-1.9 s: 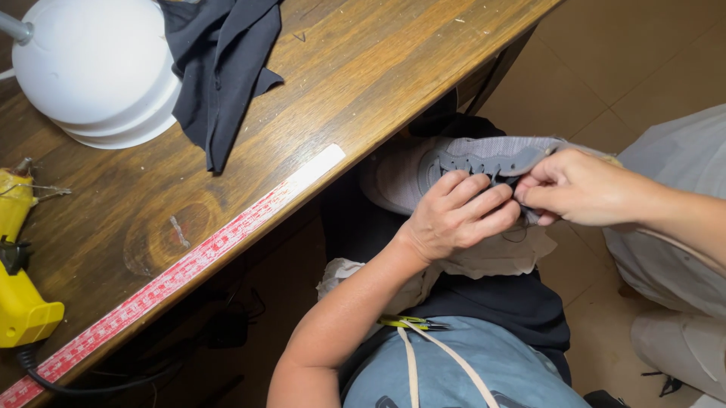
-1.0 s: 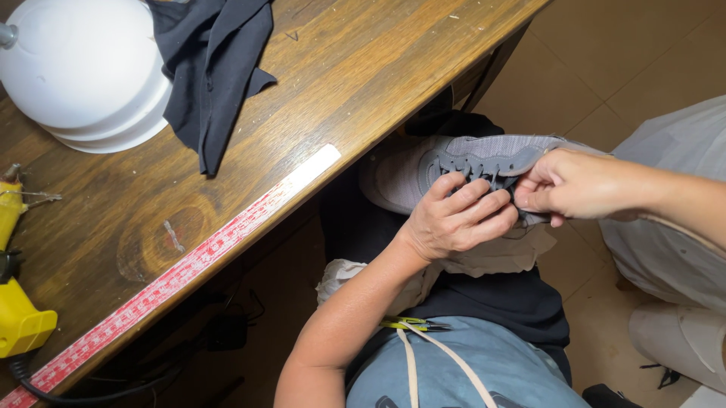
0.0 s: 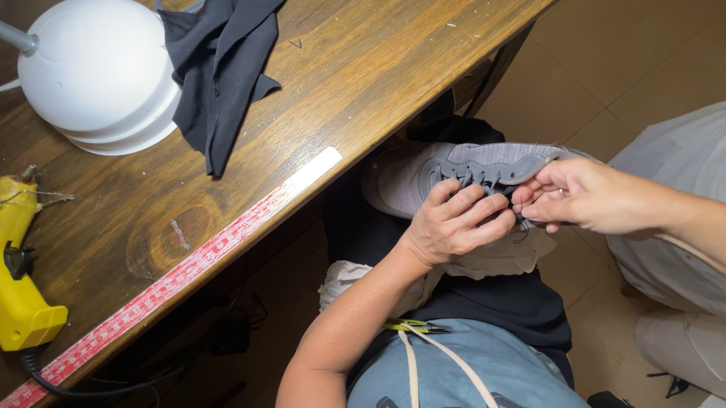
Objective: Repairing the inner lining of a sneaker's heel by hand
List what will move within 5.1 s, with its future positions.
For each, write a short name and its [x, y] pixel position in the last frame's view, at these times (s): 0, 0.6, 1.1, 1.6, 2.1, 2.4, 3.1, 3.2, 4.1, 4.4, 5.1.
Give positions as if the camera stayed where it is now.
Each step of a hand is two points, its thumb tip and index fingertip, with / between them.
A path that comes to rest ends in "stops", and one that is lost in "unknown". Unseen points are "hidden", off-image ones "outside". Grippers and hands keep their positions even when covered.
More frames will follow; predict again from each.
gray sneaker: [490, 172] [494, 174] [494, 190] [490, 192] [497, 184] [493, 187] [489, 193] [489, 193] [503, 200] [506, 202] [496, 188]
sewing needle: [518, 211] hidden hidden hidden hidden hidden hidden hidden hidden hidden [540, 235]
left hand: [506, 210]/[506, 218] [505, 213]/[509, 217] [509, 219]/[515, 220] [504, 223]/[503, 226] [500, 221]/[522, 213] [517, 244]/[487, 243] [488, 223]/[472, 245] [485, 224]/[471, 244] [507, 233]/[510, 233] [507, 234]/[498, 243] [511, 219]/[501, 237]
right hand: [525, 207]/[516, 203] [534, 203]/[536, 207] [623, 97]/[630, 90] unknown

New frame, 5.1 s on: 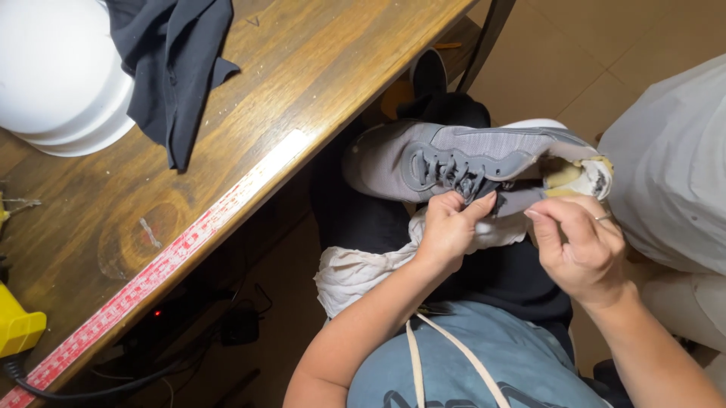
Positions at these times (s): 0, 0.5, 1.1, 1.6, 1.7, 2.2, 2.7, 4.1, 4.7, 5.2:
sewing needle: [523, 212] [513, 211] [511, 212] [511, 213] [511, 212] [503, 222] [501, 227] [503, 233] hidden hidden
left hand: [496, 196]/[486, 215] [498, 191]/[475, 213] [491, 197]/[463, 216] [494, 199]/[475, 219] [494, 199]/[480, 218] [494, 200]/[475, 220] [495, 201]/[465, 222] [495, 205]/[466, 225] [494, 203]/[480, 223] [492, 189]/[477, 218]
right hand: [536, 210]/[539, 206] [526, 213]/[520, 217] [523, 215]/[519, 225] [522, 215]/[518, 225] [522, 215]/[518, 224] [511, 217]/[519, 219] [522, 221]/[520, 226] [513, 227]/[521, 229] [516, 221]/[505, 198] [511, 207]/[505, 188]

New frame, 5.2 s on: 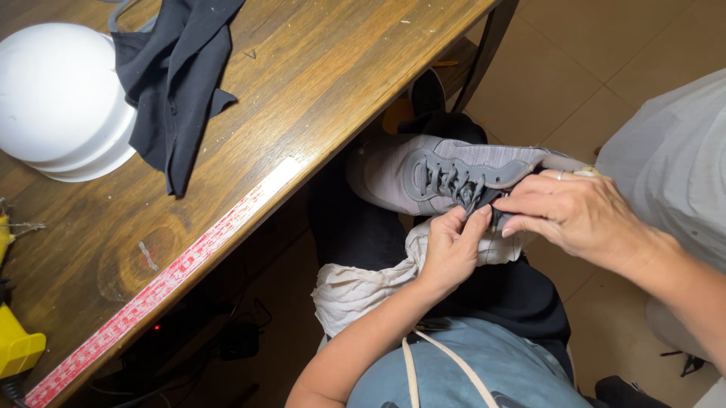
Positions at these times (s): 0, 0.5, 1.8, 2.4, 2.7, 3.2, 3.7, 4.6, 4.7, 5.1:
gray sneaker: [476, 176] [473, 168] [463, 144] [480, 141] [481, 138] [495, 137] [495, 136] [488, 137] [486, 137] [476, 139]
left hand: [486, 208]/[471, 236] [494, 194]/[474, 217] [460, 164]/[451, 194] [487, 160]/[470, 188] [493, 158]/[474, 183] [516, 170]/[494, 182] [532, 184]/[520, 163] [505, 182]/[507, 189] [502, 182]/[505, 190] [491, 180]/[496, 188]
right hand: [504, 226]/[499, 207] [504, 212]/[499, 192] [475, 197]/[480, 171] [502, 170]/[508, 174] [515, 162]/[524, 173] [534, 162]/[541, 176] [533, 163]/[544, 174] [529, 164]/[530, 176] [525, 162]/[528, 174] [522, 161]/[515, 163]

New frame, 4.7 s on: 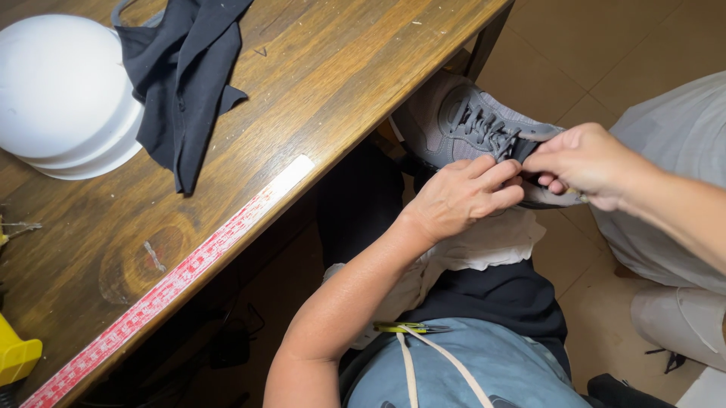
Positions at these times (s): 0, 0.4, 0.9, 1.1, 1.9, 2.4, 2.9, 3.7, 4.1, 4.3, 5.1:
gray sneaker: [490, 138] [482, 140] [483, 140] [482, 140] [483, 138] [480, 139] [482, 138] [475, 151] stops
left hand: [509, 182]/[511, 190] [498, 180]/[502, 188] [494, 176]/[498, 188] [496, 182]/[500, 191] [502, 187]/[497, 182] [499, 186]/[493, 184] [500, 187]/[492, 176] [502, 204]/[492, 188] [497, 204]/[486, 193] [495, 203]/[489, 194] [500, 209]/[487, 190]
right hand: [527, 163]/[529, 175] [526, 161]/[519, 164] [531, 155]/[526, 159] [530, 155]/[532, 150] [525, 162]/[521, 152] [516, 172]/[510, 155] [538, 166]/[520, 170] [522, 176]/[539, 181] [520, 184]/[533, 181] [521, 187]/[524, 180] [515, 192]/[525, 187]

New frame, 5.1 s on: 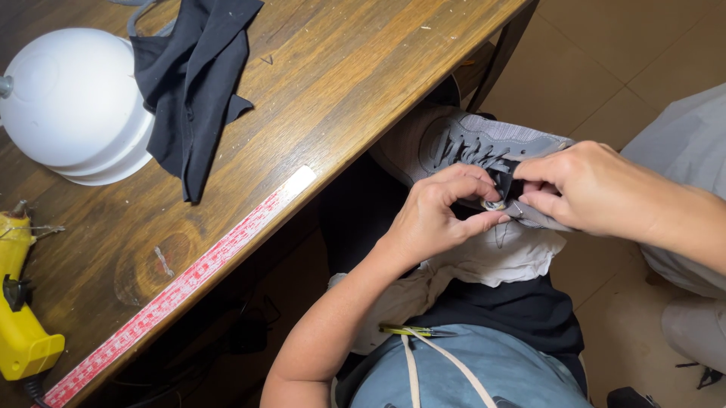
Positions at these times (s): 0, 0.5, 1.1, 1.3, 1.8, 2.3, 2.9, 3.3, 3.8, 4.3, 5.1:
left hand: [506, 222]/[494, 201] [513, 194]/[510, 189] [517, 215]/[507, 227] [510, 198]/[505, 216] [508, 196]/[512, 204] [519, 186]/[510, 195] [520, 200]/[513, 201] [517, 248]/[503, 203] [526, 206]/[521, 203] [507, 189]/[496, 197] [505, 199]/[495, 203]
right hand: [526, 202]/[537, 197] [528, 229]/[544, 219] [547, 199]/[548, 196] [541, 196]/[544, 198] [530, 228]/[532, 203] [529, 216]/[542, 215] [530, 221]/[550, 218] [536, 218]/[549, 214] [563, 197]/[559, 208] [525, 219]/[556, 215] [526, 218]/[529, 220]

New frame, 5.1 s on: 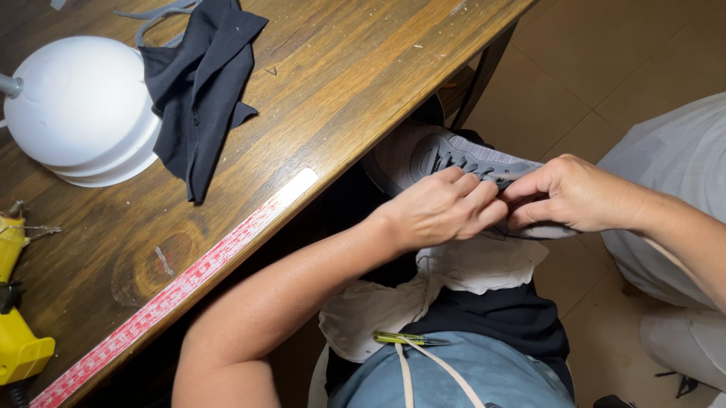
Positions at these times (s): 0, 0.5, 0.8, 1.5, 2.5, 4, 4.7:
gray sneaker: [470, 170] [467, 172] [467, 172] [470, 173] [474, 165] [487, 177] [497, 190]
left hand: [494, 203]/[485, 207] [486, 200]/[470, 209] [479, 201]/[481, 200] [476, 205]/[483, 200] [509, 210]/[509, 212] [509, 212]/[500, 177] [524, 236]/[515, 188]
right hand: [512, 222]/[515, 225] [512, 224]/[498, 205] [510, 223]/[500, 203] [512, 222]/[505, 218] [514, 201]/[530, 215] [522, 192]/[528, 199] [543, 209]/[558, 216]

